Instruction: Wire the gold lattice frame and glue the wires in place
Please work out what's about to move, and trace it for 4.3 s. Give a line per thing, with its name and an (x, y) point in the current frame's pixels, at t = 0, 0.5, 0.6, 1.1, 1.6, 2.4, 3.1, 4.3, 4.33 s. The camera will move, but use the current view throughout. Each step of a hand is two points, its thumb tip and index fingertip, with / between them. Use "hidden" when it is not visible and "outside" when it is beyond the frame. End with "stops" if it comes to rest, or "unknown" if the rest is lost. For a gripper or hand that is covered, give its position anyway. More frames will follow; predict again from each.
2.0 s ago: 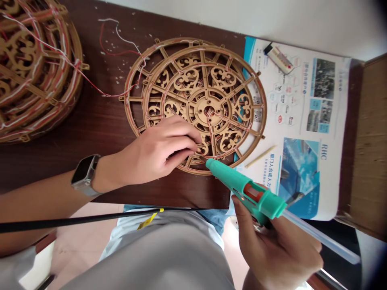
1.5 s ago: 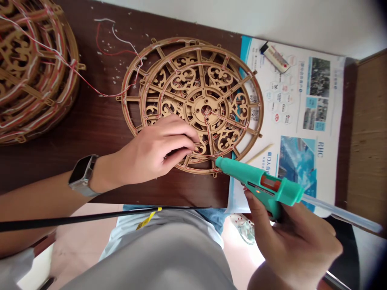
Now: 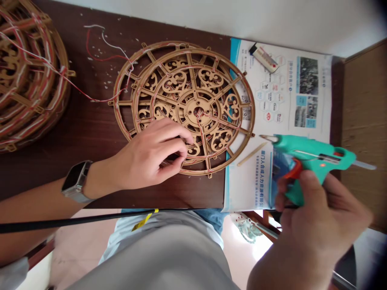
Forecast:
teal hot glue gun: (308, 160) (321, 145) (319, 144) (309, 145) stops
thin wooden stick: (252, 154) (252, 154) (252, 154) (252, 154) (249, 157) (241, 170) (217, 168) (210, 178) (210, 178)
left hand: (183, 155)/(184, 158) (179, 152)/(183, 157) (178, 152)/(183, 157) (176, 153)/(183, 158) (175, 155)/(184, 161) (188, 156)/(183, 157) (185, 156)/(183, 157) stops
right hand: (297, 167)/(292, 171) (312, 156)/(310, 153) (305, 154)/(307, 155) (269, 160)/(269, 146) (263, 157)/(251, 150) (225, 166)/(224, 164) (203, 166)/(200, 160) (202, 170)/(195, 163) (202, 171)/(196, 163)

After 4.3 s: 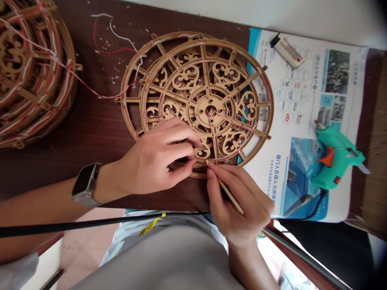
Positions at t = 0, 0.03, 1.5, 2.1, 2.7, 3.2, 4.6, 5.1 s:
thin wooden stick: (226, 188) (226, 188) (233, 185) (232, 186) (245, 190) (231, 184) (221, 188) (221, 185)
right hand: (211, 174)/(206, 167) (212, 174)/(207, 167) (216, 173)/(213, 170) (216, 173)/(212, 167) (223, 173)/(221, 166) (215, 173)/(211, 166) (211, 177)/(205, 166) (208, 176)/(204, 164)

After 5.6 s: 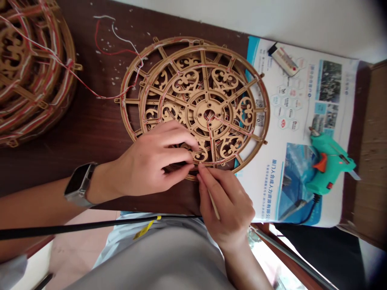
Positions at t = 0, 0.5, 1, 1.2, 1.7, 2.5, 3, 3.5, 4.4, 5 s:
thin wooden stick: (210, 194) (221, 189) (221, 192) (219, 191) (223, 190) (222, 189) (229, 177) (227, 176) stops
left hand: (193, 162)/(191, 164) (190, 163)/(190, 166) (189, 166)/(187, 169) (187, 166)/(187, 169) (192, 173)/(198, 172) (189, 172)/(198, 167) (192, 157)/(199, 157) (193, 163)/(198, 160) (191, 164)/(195, 159) (192, 164)/(193, 159)
right hand: (201, 181)/(199, 166) (205, 178)/(201, 167) (206, 180)/(202, 168) (205, 180)/(201, 166) (208, 179)/(203, 167) (206, 179)/(202, 167) (209, 170)/(206, 168) (212, 171)/(209, 172) (211, 168)/(205, 168) (208, 170)/(205, 168)

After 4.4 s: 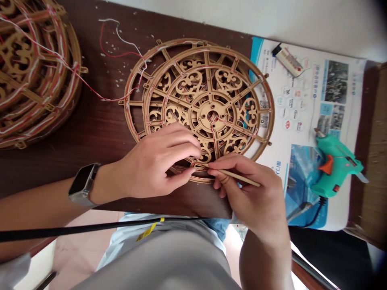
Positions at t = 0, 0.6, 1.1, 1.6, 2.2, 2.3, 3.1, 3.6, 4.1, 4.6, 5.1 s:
thin wooden stick: (230, 174) (230, 176) (227, 176) (228, 179) (224, 178) (225, 178) (233, 174) (228, 175) (225, 175) (226, 174) (222, 175)
left hand: (194, 166)/(198, 160) (195, 165)/(197, 161) (195, 165)/(197, 162) (192, 163)/(192, 165) (192, 162)/(192, 165) (191, 162)/(192, 165) (194, 165)/(196, 164) (193, 163)/(195, 163) (191, 158)/(195, 162) (189, 161)/(189, 166) (191, 154)/(194, 162)
right hand: (215, 170)/(209, 170) (212, 172)/(208, 169) (210, 170)/(207, 170) (208, 173)/(208, 170) (205, 172)/(207, 172) (206, 173)/(206, 171) (212, 170)/(212, 168) (209, 170)/(207, 169) (206, 170)/(206, 169) (207, 170)/(206, 169) (201, 173)/(200, 169)

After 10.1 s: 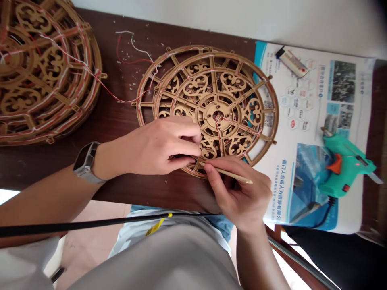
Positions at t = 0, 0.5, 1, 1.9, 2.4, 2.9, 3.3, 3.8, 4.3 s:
teal hot glue gun: (345, 163) (345, 163) (345, 163) (345, 163) (326, 185) (290, 225) (238, 228) (226, 219) (224, 215)
thin wooden stick: (226, 172) (226, 174) (230, 173) (289, 171) stops
left hand: (195, 154)/(191, 163) (194, 155)/(192, 163) (195, 159)/(193, 164) (192, 159)/(194, 167) (193, 158)/(202, 164) stops

